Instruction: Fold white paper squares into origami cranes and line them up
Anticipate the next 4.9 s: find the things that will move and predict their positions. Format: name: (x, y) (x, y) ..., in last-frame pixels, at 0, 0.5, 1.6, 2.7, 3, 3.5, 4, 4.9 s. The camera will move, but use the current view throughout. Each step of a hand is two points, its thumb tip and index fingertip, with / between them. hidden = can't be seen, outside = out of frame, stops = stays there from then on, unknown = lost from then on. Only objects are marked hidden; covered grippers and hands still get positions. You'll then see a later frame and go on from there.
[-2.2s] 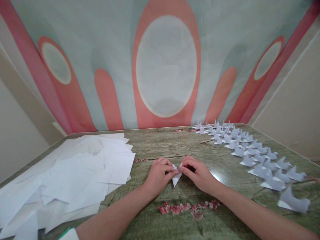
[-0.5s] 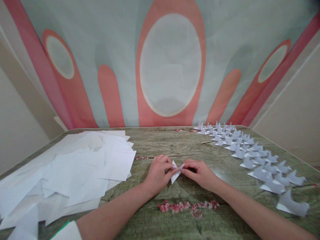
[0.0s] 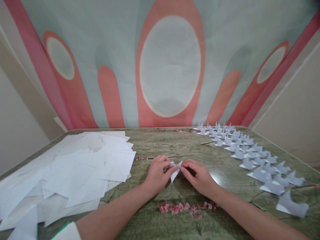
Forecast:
white origami crane: (175, 171) (176, 171) (178, 170) (179, 168) (180, 170) (182, 171) (182, 169) (180, 163)
left hand: (176, 167)/(176, 171) (177, 169)/(177, 170) (177, 170)/(176, 172) (177, 168)/(177, 169) (177, 171)/(173, 175) (173, 170)/(176, 172) (169, 172)/(178, 174) (178, 166)/(175, 173)
right hand: (182, 170)/(180, 172) (181, 172)/(181, 175) (183, 169)/(184, 173) (185, 165)/(183, 167) (183, 167)/(182, 171) (189, 167)/(188, 166) (182, 173)/(186, 174) (181, 170)/(181, 173)

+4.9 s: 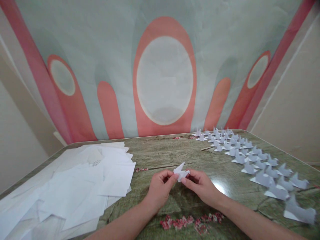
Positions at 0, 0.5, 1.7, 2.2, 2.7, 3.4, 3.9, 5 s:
white origami crane: (181, 173) (180, 172) (202, 139) (203, 141) (203, 141) (205, 142) stops
left hand: (179, 176)/(177, 184) (175, 171)/(176, 167) (175, 175)/(176, 173) (174, 177)/(178, 177) (175, 178)/(179, 177) (175, 178)/(178, 178) (162, 177)/(165, 167) (124, 197)/(125, 182)
right hand: (183, 180)/(183, 183) (185, 178)/(188, 182) (204, 141)/(206, 140) (205, 143)/(208, 141) (205, 143)/(208, 140) (204, 142)/(203, 139) (188, 211)/(180, 208) (187, 225)/(182, 228)

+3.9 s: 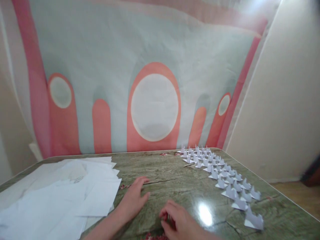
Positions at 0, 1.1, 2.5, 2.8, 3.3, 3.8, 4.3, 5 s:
white paper square: hidden (99, 208) (159, 227) (158, 225) (157, 217) stops
left hand: (147, 193)/(150, 183) (107, 216)/(109, 200) outside/(153, 229) (141, 239)/(153, 232) (144, 231)/(150, 230) (142, 229)/(151, 212) outside/(162, 217) (150, 236)/(159, 214)
right hand: (168, 226)/(161, 223) outside (176, 227)/(164, 228) (176, 225)/(164, 222) (168, 224)/(168, 232) (169, 217)/(169, 226) (169, 215)/(169, 225) (168, 222)/(163, 217)

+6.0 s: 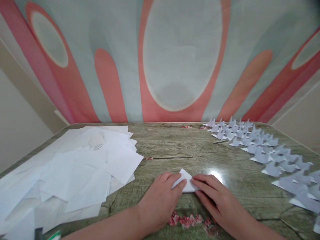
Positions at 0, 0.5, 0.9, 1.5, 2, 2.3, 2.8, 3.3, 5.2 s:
white paper square: (185, 182) (184, 181) (184, 180) (184, 180) (184, 180) (184, 180) (184, 181) (185, 181) (180, 173)
left hand: (179, 196)/(188, 182) (179, 191)/(187, 180) (179, 190)/(185, 179) (180, 191)/(186, 181) (182, 195)/(185, 181) (183, 197)/(185, 181) (185, 203)/(185, 181) (186, 206)/(184, 180) (182, 191)/(181, 173)
right hand: (200, 193)/(190, 182) (200, 190)/(188, 181) (200, 189)/(189, 181) (200, 189)/(189, 181) (198, 191)/(188, 182) (194, 199)/(184, 187) (193, 200)/(183, 189) (194, 202)/(191, 191) unknown

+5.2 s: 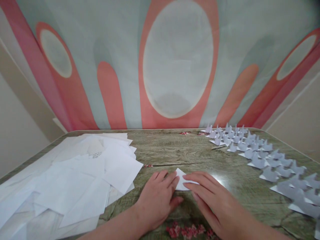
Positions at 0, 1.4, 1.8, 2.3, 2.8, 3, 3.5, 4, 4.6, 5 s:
left hand: (184, 200)/(181, 180) (177, 213)/(166, 194) (173, 213)/(164, 200) (178, 211)/(170, 197) (172, 189)/(174, 172) (175, 192)/(177, 169) (174, 195)/(184, 189) (172, 194)/(178, 189) (175, 188)/(177, 190) (172, 182)/(172, 190)

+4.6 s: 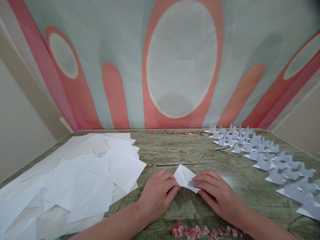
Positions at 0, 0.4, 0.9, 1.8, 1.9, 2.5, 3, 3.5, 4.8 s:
left hand: (179, 188)/(181, 190) (176, 182)/(176, 190) (174, 182)/(179, 172) (192, 216)/(191, 184) (190, 214)/(191, 184) (183, 203)/(191, 187) (179, 196)/(187, 189) (180, 193)/(187, 189) (185, 199)/(188, 190)
right hand: (200, 190)/(193, 189) (199, 183)/(197, 189) (196, 177)/(197, 181) (197, 178)/(194, 179) (197, 178)/(193, 179) (197, 178)/(191, 175) (199, 177)/(195, 176) (201, 178)/(197, 178) (199, 178)/(187, 175)

